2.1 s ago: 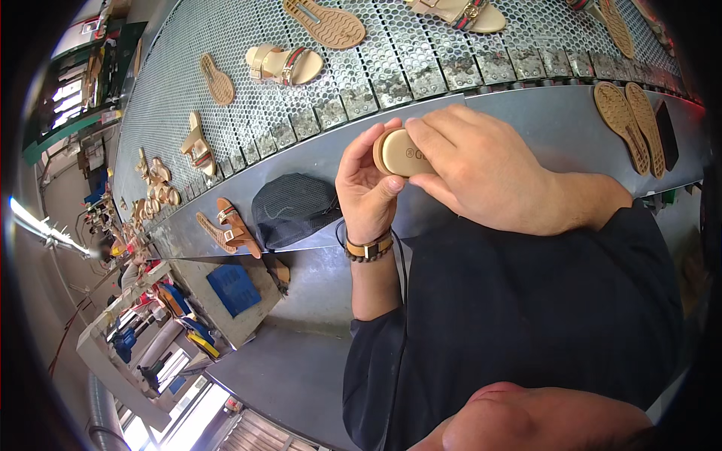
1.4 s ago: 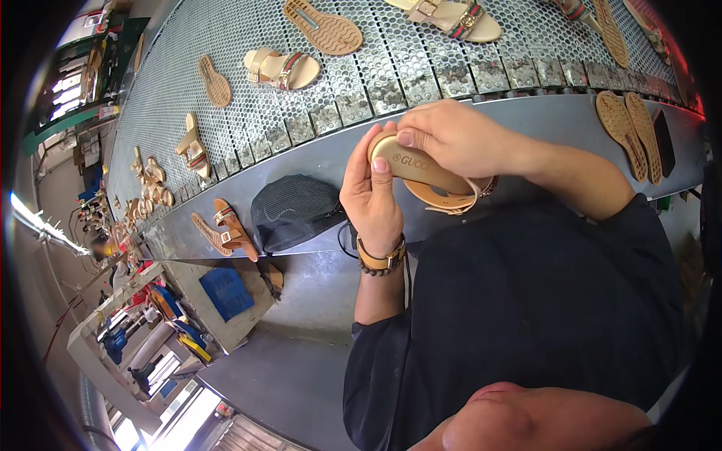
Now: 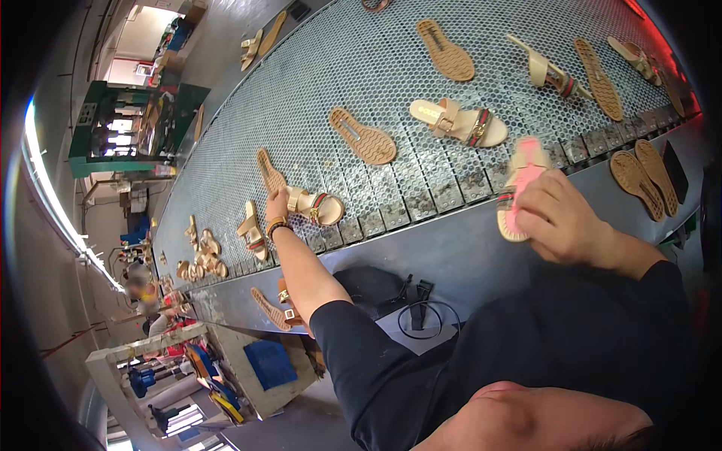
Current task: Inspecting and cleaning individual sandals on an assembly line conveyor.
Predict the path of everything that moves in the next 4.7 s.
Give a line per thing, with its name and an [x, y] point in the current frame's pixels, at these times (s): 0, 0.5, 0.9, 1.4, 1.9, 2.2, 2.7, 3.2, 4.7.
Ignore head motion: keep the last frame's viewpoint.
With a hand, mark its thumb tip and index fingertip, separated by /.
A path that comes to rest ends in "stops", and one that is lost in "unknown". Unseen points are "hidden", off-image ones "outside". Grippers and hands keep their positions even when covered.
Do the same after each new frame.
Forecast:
beige sandal upper with striped strap: [521, 187] [544, 192] [554, 170] [545, 205] [530, 248] [538, 247] [554, 244] [563, 238] [597, 228]
tan rubber sole: [271, 173] [270, 166] [250, 182] [527, 241] [540, 258] [551, 260] [571, 255] hidden hidden
left hand: [282, 187]/[277, 188] [274, 184]/[272, 185] [230, 222]/[210, 226] [424, 232]/[437, 212] [444, 242]/[467, 220] [450, 245]/[476, 224] [465, 248]/[489, 224] [472, 243]/[495, 220] [507, 237]/[531, 205]
right hand: [526, 234]/[524, 219] [551, 226]/[537, 191] [555, 196]/[548, 162] [535, 190]/[521, 197] [515, 226]/[510, 240] [521, 229]/[521, 244] [532, 229]/[531, 243] [536, 225]/[535, 239] [561, 219]/[559, 232]

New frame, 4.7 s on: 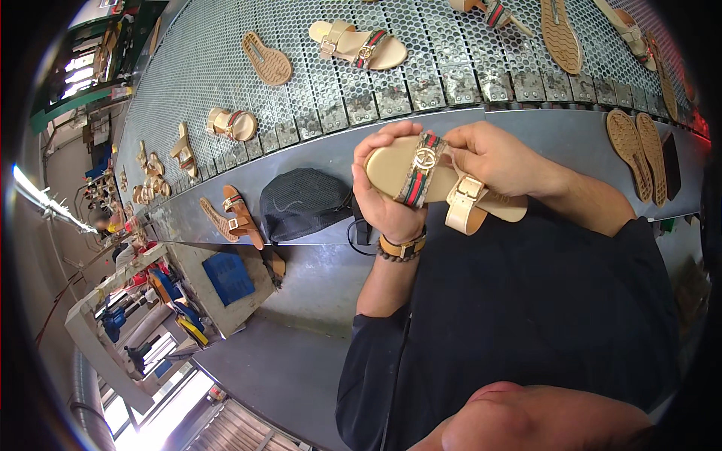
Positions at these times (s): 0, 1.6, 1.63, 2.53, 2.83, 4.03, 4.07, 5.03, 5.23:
beige sandal upper with striped strap: [440, 178] [474, 142] [479, 145] [485, 144] [496, 137] [564, 153] [565, 156] [546, 149] [550, 157]
tan rubber sole: hidden hidden hidden hidden hidden [550, 155] [548, 158] [547, 155] [545, 141]
left hand: [354, 166]/[386, 134] [431, 132]/[448, 126] [433, 135]/[447, 128] [448, 149]/[456, 130] [442, 140]/[453, 122] [539, 185]/[485, 103] [539, 186]/[487, 104] [565, 179]/[532, 124] [550, 169]/[530, 124]
right hand: [445, 156]/[445, 171] [487, 127]/[483, 125] [488, 129]/[486, 125] [501, 124]/[501, 122] [502, 116]/[503, 114] [575, 167]/[554, 135] [576, 173]/[557, 139] [572, 185]/[582, 142] [578, 168]/[575, 135]

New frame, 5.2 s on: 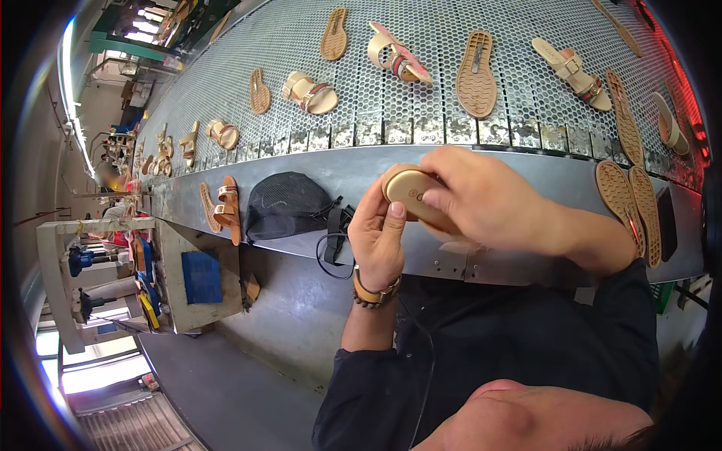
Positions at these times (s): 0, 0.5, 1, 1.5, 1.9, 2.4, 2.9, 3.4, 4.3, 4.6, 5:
beige sandal upper with striped strap: [424, 200] [446, 220] [310, 138] [279, 107] stops
tan rubber sole: [395, 175] [421, 223] hidden hidden hidden hidden hidden hidden hidden hidden hidden
beige sandal upper with striped strap: [309, 92] [309, 92] [309, 90] [310, 78] [375, 117] [479, 196] [548, 160] [529, 170] [550, 140] [554, 159] [528, 218]
tan rubber sole: [259, 91] [259, 91] [259, 91] [259, 91] [243, 101] [354, 185] [435, 203] [457, 206] [489, 198] [505, 201] [530, 202]
left hand: [400, 200]/[395, 164] [403, 191]/[391, 161] [275, 115]/[275, 107] [272, 113]/[262, 108] [229, 124]/[223, 134] [266, 168]/[276, 138] [354, 182]/[381, 156] [377, 187]/[414, 157] [440, 180]/[444, 151] [471, 184]/[461, 154] [455, 184]/[494, 162]
right hand: [428, 201]/[428, 171] [410, 171]/[397, 171] [313, 88]/[324, 96] [331, 89]/[337, 79] [399, 110]/[393, 77] [485, 207]/[483, 156] [543, 175]/[516, 127] [540, 176]/[525, 156] [582, 121]/[546, 125] [582, 145]/[542, 150] [542, 190]/[541, 213]

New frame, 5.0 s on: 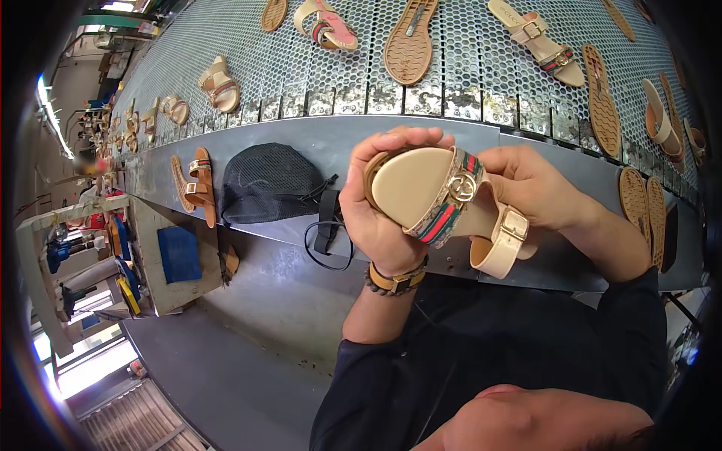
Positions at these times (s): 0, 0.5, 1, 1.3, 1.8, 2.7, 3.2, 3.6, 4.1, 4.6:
beige sandal upper with striped strap: [453, 205] [459, 206] [464, 185] [460, 184] [456, 202] [554, 215] [510, 199] [510, 191] [524, 198] [534, 195]
tan rubber sole: [429, 194] [449, 202] [476, 179] [499, 174] [529, 186] [608, 209] [588, 205] [599, 205] [605, 194] [592, 214]
left hand: [349, 168]/[397, 141] [370, 179]/[425, 151] [458, 193]/[386, 128] [465, 186]/[426, 132] [494, 179]/[473, 137] [540, 270]/[530, 164] [569, 242]/[546, 150] [590, 244]/[558, 149] [594, 204]/[572, 147] [565, 182]/[562, 171]
right hand: [471, 174]/[471, 200] [485, 181]/[486, 207] [513, 166]/[505, 191] [537, 170]/[525, 176] [545, 186]/[535, 181] [620, 193]/[594, 157] [588, 236]/[608, 181] [598, 235]/[616, 187] [606, 196]/[600, 178] [586, 156]/[573, 179]

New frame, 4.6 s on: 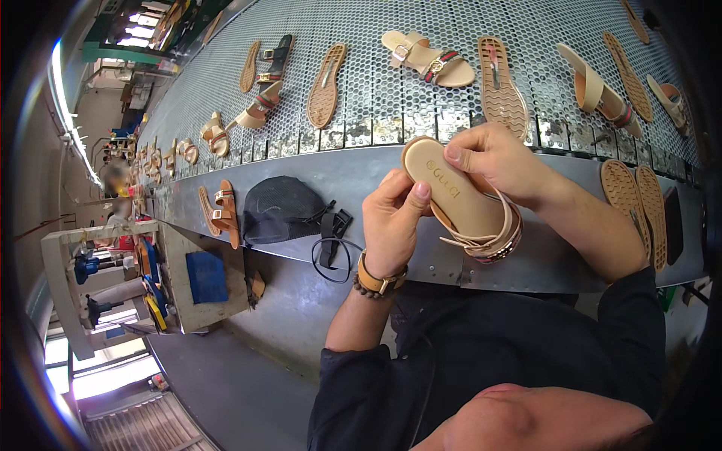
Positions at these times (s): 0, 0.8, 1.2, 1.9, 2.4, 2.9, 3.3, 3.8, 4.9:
beige sandal upper with striped strap: [463, 200] [215, 113] stops
beige sandal upper with pink underside: [256, 109] [272, 96] [436, 128] [479, 110] [484, 101] [482, 141] [500, 176] [562, 123] [556, 164]
tan rubber sole: [249, 67] [249, 67] [249, 67] [249, 67] [251, 78] [238, 92] [383, 177] [494, 162] [527, 158]
left hand: [421, 181]/[430, 172] [271, 109]/[268, 97] [407, 134]/[418, 108] [271, 102]/[242, 81] [260, 98]/[238, 86] [227, 105]/[220, 96] [279, 125]/[300, 96] [369, 121]/[418, 82] [459, 125]/[505, 108]
right hand: [442, 151]/[442, 177] [467, 153]/[468, 159] [471, 158]/[469, 98] [480, 153]/[475, 147] [492, 155]/[486, 133] [517, 166]/[493, 135] [496, 204]/[497, 155] [556, 131]/[536, 100] [550, 145]/[536, 170]

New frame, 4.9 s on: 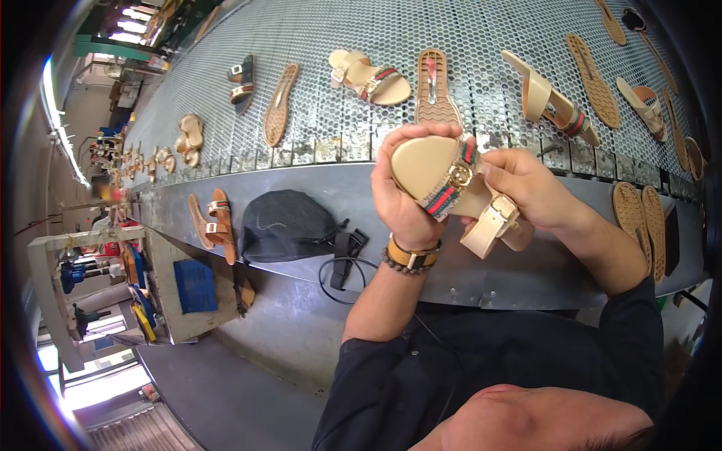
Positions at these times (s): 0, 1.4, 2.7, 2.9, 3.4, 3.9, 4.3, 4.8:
beige sandal upper with pink underside: [457, 188] [514, 183] [595, 182] [597, 180] [607, 193] [549, 175] [293, 87] [293, 87]
tan rubber sole: [438, 180] [513, 161] [569, 165] [575, 167] [590, 195] hidden hidden hidden
beige sandal upper with striped strap: [369, 78] [369, 78] [369, 78] [369, 78] [369, 78] [369, 78] [357, 77] [352, 95]
tan rubber sole: [280, 105] [280, 105] [280, 105] [280, 105] [280, 105] [280, 105] [280, 105] [254, 146]
left hand: [379, 150]/[424, 129] [481, 151]/[471, 110] [546, 188]/[528, 118] [559, 194]/[541, 125] [554, 164]/[546, 127] [364, 132]/[360, 125] [294, 139]/[272, 127] [270, 138]/[261, 140]
right hand: [479, 162]/[466, 187] [522, 169]/[518, 183] [570, 193]/[570, 155] [568, 197]/[578, 156] [576, 168]/[582, 148] [508, 88]/[501, 107] [379, 92]/[391, 79] [392, 83]/[392, 77]

